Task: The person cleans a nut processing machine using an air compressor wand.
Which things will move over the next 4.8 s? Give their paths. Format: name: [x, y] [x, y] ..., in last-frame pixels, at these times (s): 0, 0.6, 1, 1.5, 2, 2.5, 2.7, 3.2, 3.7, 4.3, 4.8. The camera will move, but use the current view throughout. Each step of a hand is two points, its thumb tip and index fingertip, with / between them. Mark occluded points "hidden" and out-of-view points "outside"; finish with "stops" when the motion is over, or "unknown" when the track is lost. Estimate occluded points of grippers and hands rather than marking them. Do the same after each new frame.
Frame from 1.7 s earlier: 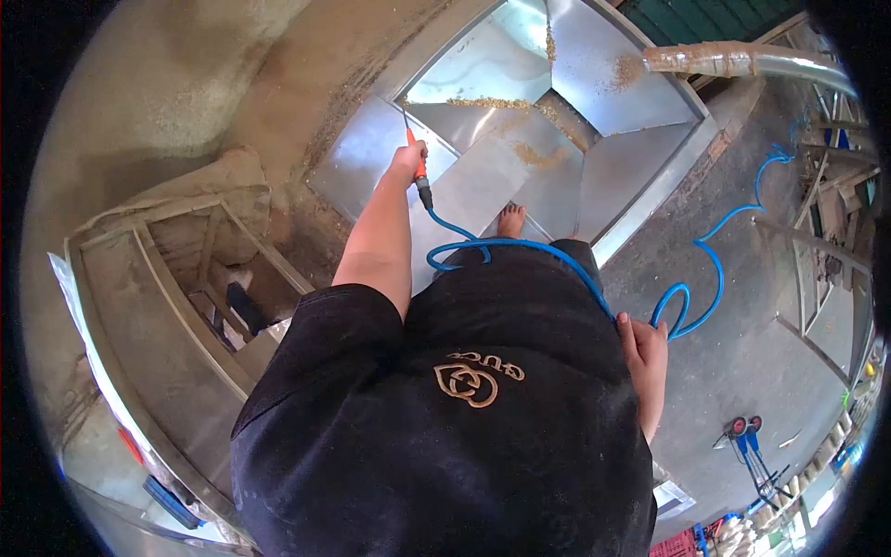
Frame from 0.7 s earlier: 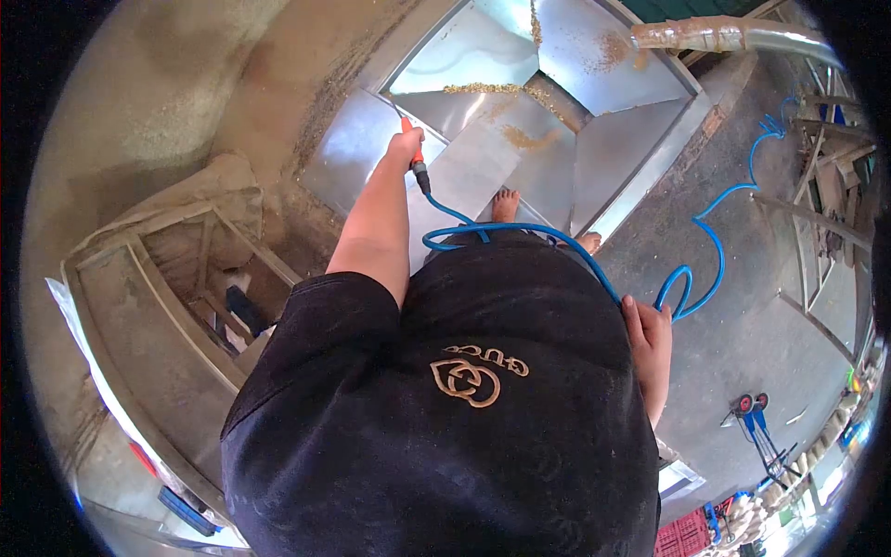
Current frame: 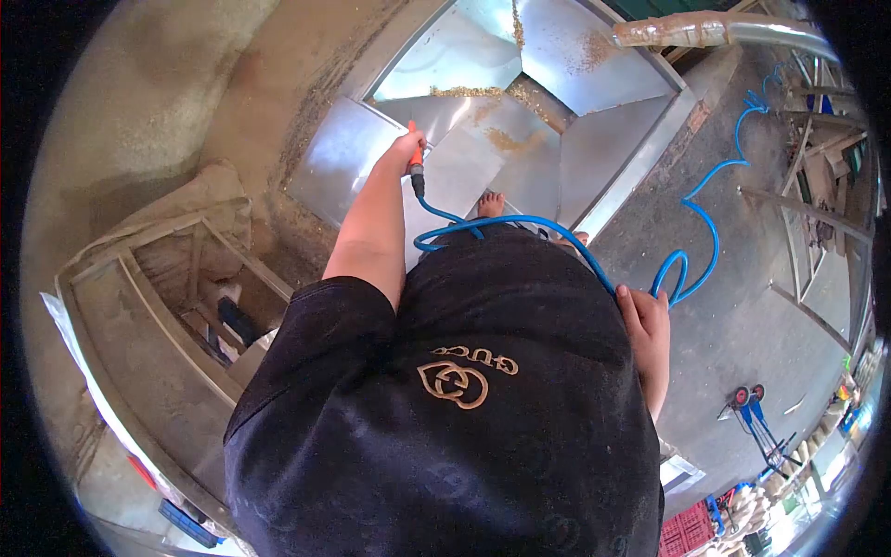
orange air blow gun: [415, 149] [416, 146] [447, 166] [497, 196] [499, 196] [502, 197] [508, 196] [531, 222] [520, 221] hidden hidden
blue coiled air hose: [613, 290] [607, 295] [603, 303] [597, 312] [598, 309] [601, 303] [603, 303] [601, 302] [592, 307] [585, 293] [593, 285]
left hand: [425, 142]/[423, 146] [428, 143]/[425, 149] [459, 168]/[453, 172] [492, 212]/[476, 211] [494, 212]/[477, 210] [498, 214]/[482, 210] [499, 216]/[487, 211] [530, 238]/[521, 205] [504, 234]/[505, 221] [496, 218]/[489, 207] [498, 207]/[487, 201]
right hand: [624, 290]/[624, 312] [619, 296]/[618, 315] [616, 305]/[614, 324] [609, 312]/[608, 333] [610, 310]/[608, 329] [615, 303]/[612, 322] [615, 303]/[612, 322] [613, 303]/[611, 321] [605, 305]/[602, 325] [598, 288]/[600, 313] [605, 280]/[607, 303]

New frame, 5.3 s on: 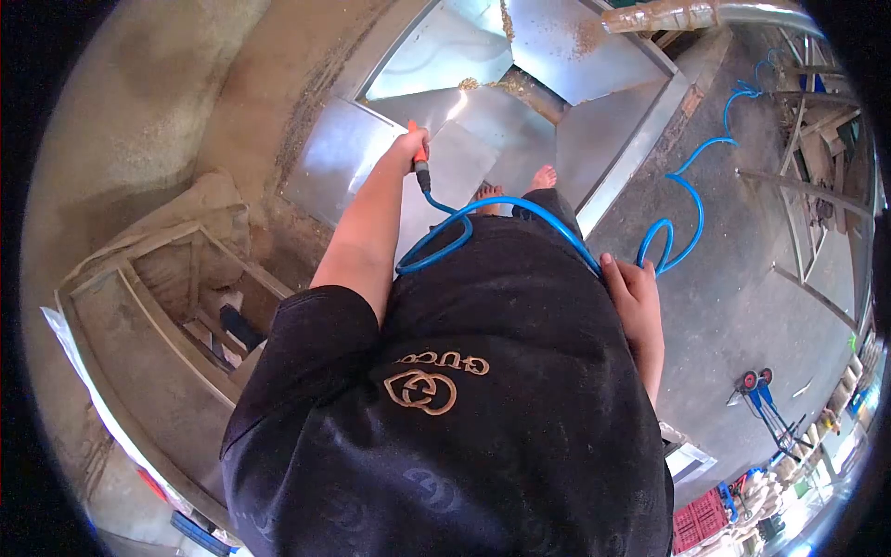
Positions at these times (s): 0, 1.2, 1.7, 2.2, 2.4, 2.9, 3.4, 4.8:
orange air blow gun: [418, 145] [410, 140] [417, 59] [543, 112] [552, 107] [616, 117] [694, 151] [766, 164]
blue coiled air hose: [596, 267] [591, 268] [608, 278] [662, 280] [688, 288] [728, 309] [764, 322] [813, 235]
left hand: [428, 139]/[427, 144] [421, 134]/[420, 138] [432, 50]/[430, 56] [549, 120]/[538, 120] [562, 114]/[555, 119] [624, 121]/[618, 125] [701, 153]/[695, 153] [765, 178]/[758, 177]
right hand: [607, 259]/[610, 286] [605, 264]/[608, 289] [625, 276]/[618, 298] [675, 283]/[660, 293] [701, 294]/[684, 305] [738, 313]/[727, 327] [770, 323]/[760, 336] [819, 235]/[815, 248]

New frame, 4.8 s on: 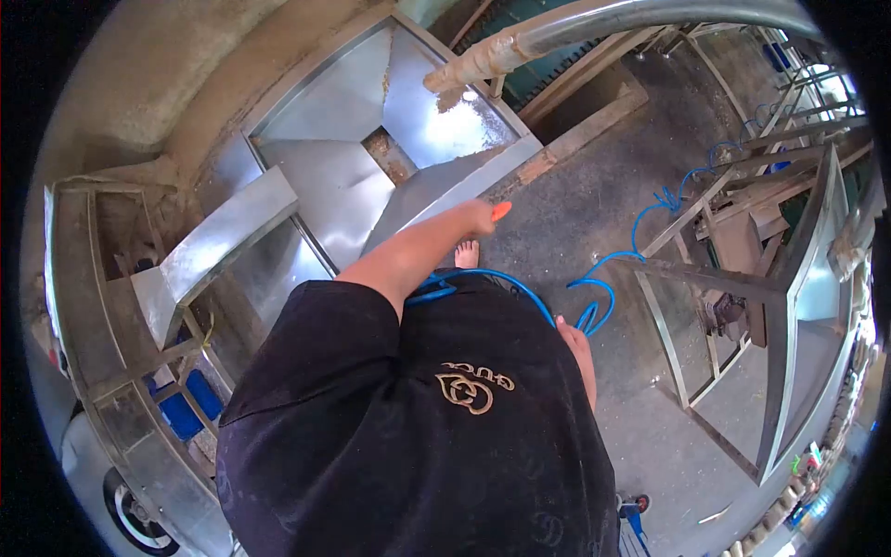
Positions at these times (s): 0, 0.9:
orange air blow gun: [498, 212] [508, 137]
blue coiled air hose: [548, 317] [609, 159]
left hand: [486, 230]/[479, 230] [505, 148]/[498, 151]
right hand: [565, 319]/[556, 343] [613, 148]/[629, 174]

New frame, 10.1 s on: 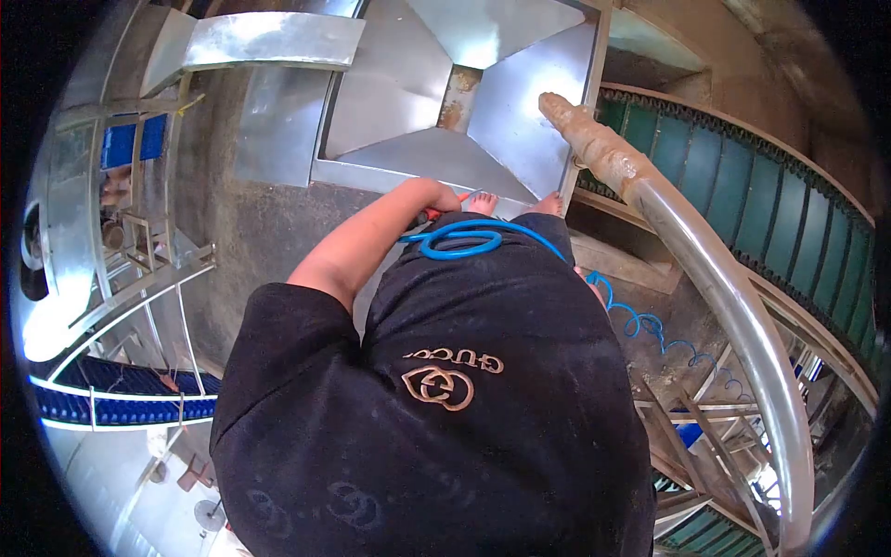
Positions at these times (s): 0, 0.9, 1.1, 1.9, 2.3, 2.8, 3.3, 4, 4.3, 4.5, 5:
orange air blow gun: [443, 209] [498, 209] [501, 208] [552, 112] [533, 114] [561, 179] [608, 202] [634, 225] [636, 223] [677, 279] [692, 292]
blue coiled air hose: [560, 255] [568, 268] [571, 270] [581, 265] [582, 269] [581, 283] [589, 303] [599, 310] [594, 315] [599, 316] [606, 327]
left hand: [456, 222]/[444, 223] [500, 226]/[494, 218] [502, 223]/[496, 218] [547, 133]/[532, 127] [530, 135]/[514, 130] [558, 196]/[545, 187] [603, 219]/[589, 210] [617, 239]/[604, 228] [622, 238]/[615, 225] [657, 287]/[652, 273] [672, 300]/[664, 287]
right hand: [576, 266]/[563, 292] [582, 274]/[563, 296] [584, 274]/[565, 298] [589, 270]/[577, 289] [591, 270]/[580, 293] [591, 277]/[573, 299] [595, 310]/[574, 322] [606, 314]/[585, 333] [604, 314]/[582, 333] [603, 315]/[581, 334] [609, 326]/[586, 345]

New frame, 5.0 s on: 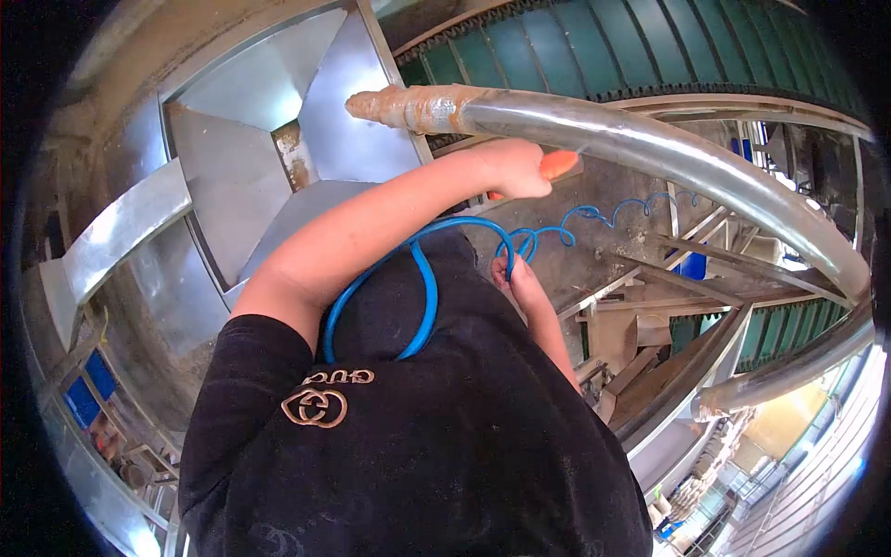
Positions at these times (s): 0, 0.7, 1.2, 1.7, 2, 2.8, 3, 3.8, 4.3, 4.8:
orange air blow gun: [551, 166] [497, 166] [421, 192] [378, 181] [410, 177] [335, 233] [287, 261] [212, 180] [267, 163] [274, 163]
blue coiled air hose: [510, 253] [485, 259] [455, 263] [464, 270] [480, 266] [480, 249] [475, 243] [473, 219] [484, 232] [472, 236]
left hand: [535, 189]/[523, 182] [488, 191]/[475, 184] [428, 210]/[419, 217] [386, 196]/[374, 202] [414, 193]/[400, 199] [348, 245]/[336, 253] [297, 258]/[294, 267] [217, 167]/[217, 171] [282, 158]/[279, 163] [286, 146]/[284, 136]
right hand: [510, 251]/[505, 281] [489, 251]/[480, 276] [458, 254]/[462, 280] [467, 269]/[480, 288] [483, 264]/[489, 284] [482, 235]/[491, 261] [477, 227]/[488, 253] [480, 213]/[478, 230] [489, 220]/[489, 240] [477, 232]/[467, 239]

